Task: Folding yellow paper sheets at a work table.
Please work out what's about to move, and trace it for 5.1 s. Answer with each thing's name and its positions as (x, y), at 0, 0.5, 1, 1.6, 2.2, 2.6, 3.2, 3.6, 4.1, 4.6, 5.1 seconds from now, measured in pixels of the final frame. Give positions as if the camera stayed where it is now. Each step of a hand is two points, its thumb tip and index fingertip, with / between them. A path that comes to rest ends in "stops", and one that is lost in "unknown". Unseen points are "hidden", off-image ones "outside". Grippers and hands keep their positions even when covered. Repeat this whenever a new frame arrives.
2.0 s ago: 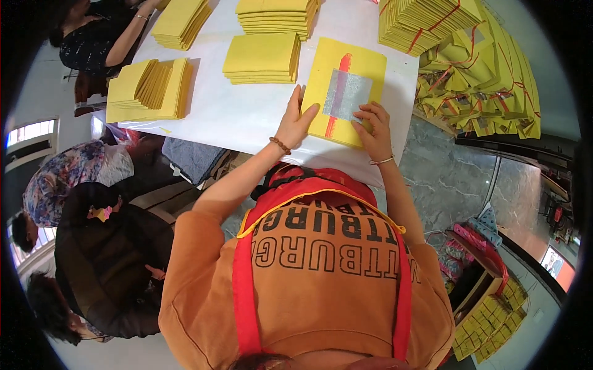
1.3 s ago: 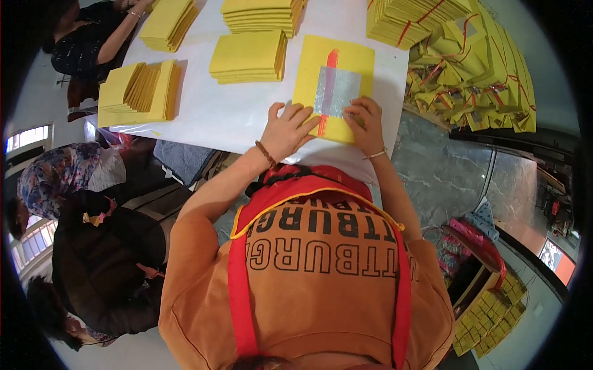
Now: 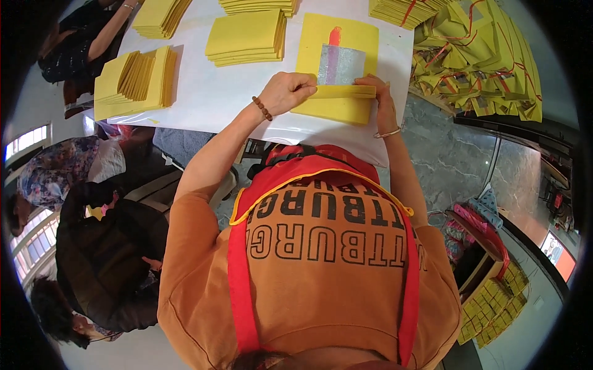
yellow paper sheets with silver foil patch: (337, 63) (337, 62) (339, 62) (338, 67) (338, 66) (338, 62) (338, 82) (334, 87) (341, 75) stops
left hand: (313, 91)/(311, 90) (312, 85)/(310, 89) (311, 85)/(311, 88) (318, 110)/(318, 99) (314, 94)/(310, 95) (312, 88)/(311, 87) (299, 86)/(314, 79) (303, 93)/(304, 86) (309, 75)/(303, 70) (308, 71)/(295, 51) (311, 69)/(301, 41)
right hand: (388, 86)/(358, 81) (371, 90)/(365, 77) (356, 102)/(361, 78) (357, 102)/(357, 83) (355, 103)/(358, 80) (357, 99)/(360, 80) (361, 96)/(358, 81) (358, 110)/(356, 95) (364, 90)/(366, 76) stops

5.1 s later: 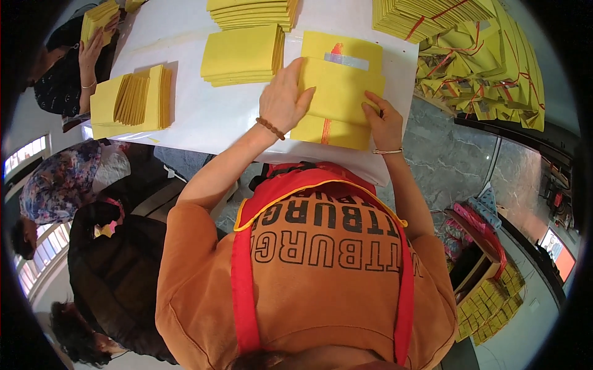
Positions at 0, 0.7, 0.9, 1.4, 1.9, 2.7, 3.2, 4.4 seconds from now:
yellow paper sheets with silver foil patch: (341, 93) (340, 95) (340, 93) (338, 96) (325, 80) (245, 53) (242, 51) (241, 49)
yellow paper sheets with silver foil patch: (342, 52) (342, 52) (342, 52) (342, 52) (342, 52) (342, 52) (342, 52) (338, 81)
left hand: (311, 91)/(300, 60) (344, 111)/(352, 86) (339, 100)/(343, 77) (337, 119)/(343, 86) (315, 86)/(332, 61) (261, 79)/(253, 46) (260, 76)/(258, 41) (311, 120)/(309, 119)
right hand: (365, 107)/(366, 94) (337, 116)/(349, 87) (336, 113)/(351, 83) (335, 110)/(349, 80) (401, 98)/(413, 77) (368, 113)/(370, 99) (346, 120)/(344, 105) (378, 105)/(360, 103)

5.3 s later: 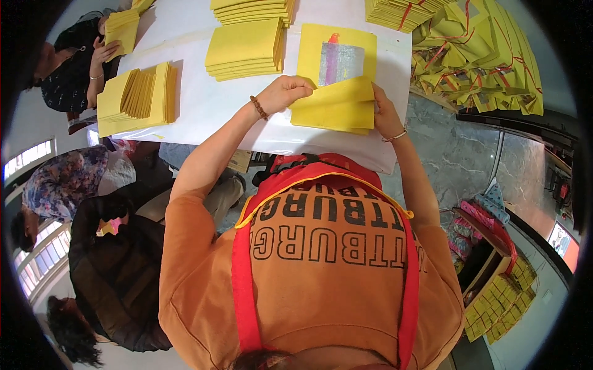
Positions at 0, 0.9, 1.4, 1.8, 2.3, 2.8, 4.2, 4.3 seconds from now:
left hand: (310, 92)/(313, 97) (314, 111)/(310, 108) (312, 97)/(310, 102) (312, 96)/(312, 102) (315, 119)/(321, 112) (313, 124)/(319, 113) (311, 116)/(325, 107) (311, 116)/(325, 107)

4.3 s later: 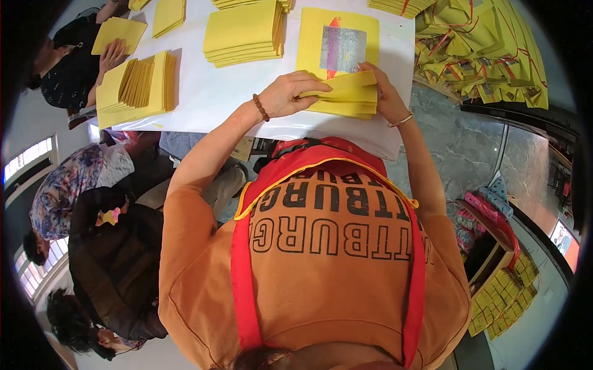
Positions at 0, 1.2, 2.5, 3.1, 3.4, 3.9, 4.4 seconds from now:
left hand: (313, 100)/(328, 90) (309, 99)/(328, 87) (315, 67)/(321, 58) (317, 54)/(313, 57) (312, 72)/(308, 76) (312, 76)/(311, 81) (316, 62)/(309, 68)
right hand: (361, 98)/(360, 66) (360, 97)/(360, 65) (360, 88)/(361, 66) (363, 80)/(363, 61) (360, 84)/(364, 61) stops

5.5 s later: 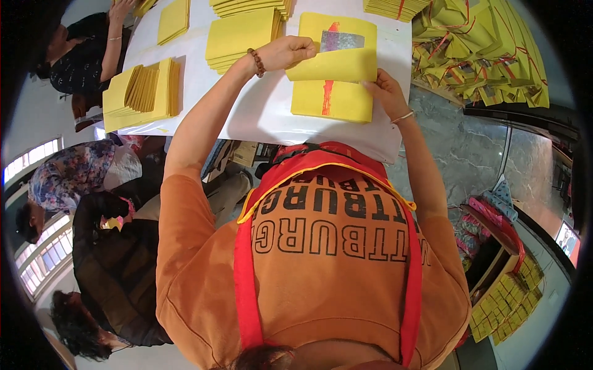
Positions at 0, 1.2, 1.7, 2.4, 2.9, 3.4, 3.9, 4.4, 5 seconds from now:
yellow paper sheets with silver foil patch: (336, 51) (334, 96) (337, 69) (336, 69) (336, 67) (336, 69) (331, 67) (339, 64) (238, 28)
left hand: (315, 54)/(308, 59) (305, 111)/(318, 98) (309, 85)/(310, 82) (305, 77)/(296, 68) (350, 92)/(356, 65) (342, 91)/(344, 62) (341, 99)/(341, 60) (352, 91)/(356, 72) (246, 34)/(248, 18)
right hand: (364, 83)/(360, 66) (357, 111)/(352, 100) (356, 90)/(360, 84) (361, 84)/(368, 72) (361, 83)/(367, 70) (337, 84)/(345, 57) (336, 78)/(346, 53) (390, 61)/(370, 45) (410, 64)/(415, 54)

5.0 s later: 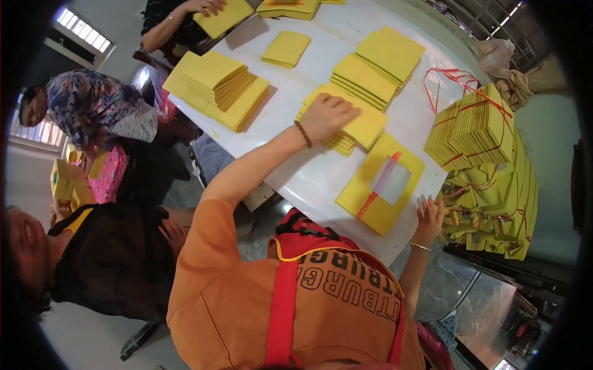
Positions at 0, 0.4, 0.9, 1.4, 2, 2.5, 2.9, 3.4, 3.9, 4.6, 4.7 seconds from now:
yellow paper sheets with silver foil patch: (383, 182) (383, 182) (383, 182) (383, 182) (384, 183) (385, 180) (387, 180) (387, 179) (388, 176) (376, 204) (378, 197)
left hand: (346, 120)/(357, 110) (336, 115)/(353, 113) (329, 145)/(347, 121) (328, 144)/(352, 116) (351, 208)/(356, 203) (354, 200)/(352, 198) (358, 189)/(354, 192) (356, 190)/(353, 193) (355, 185)/(367, 175) (344, 199)/(354, 196) (350, 190)/(351, 186)
right hand: (433, 206)/(439, 199) (423, 212)/(427, 204) (414, 210)/(420, 203) (388, 209)/(395, 198) (388, 207)/(389, 203) (391, 207)/(389, 202) (398, 217)/(389, 200) (403, 219)/(393, 199) (391, 207)/(394, 197) (381, 232)/(381, 225) (387, 220)/(389, 212)

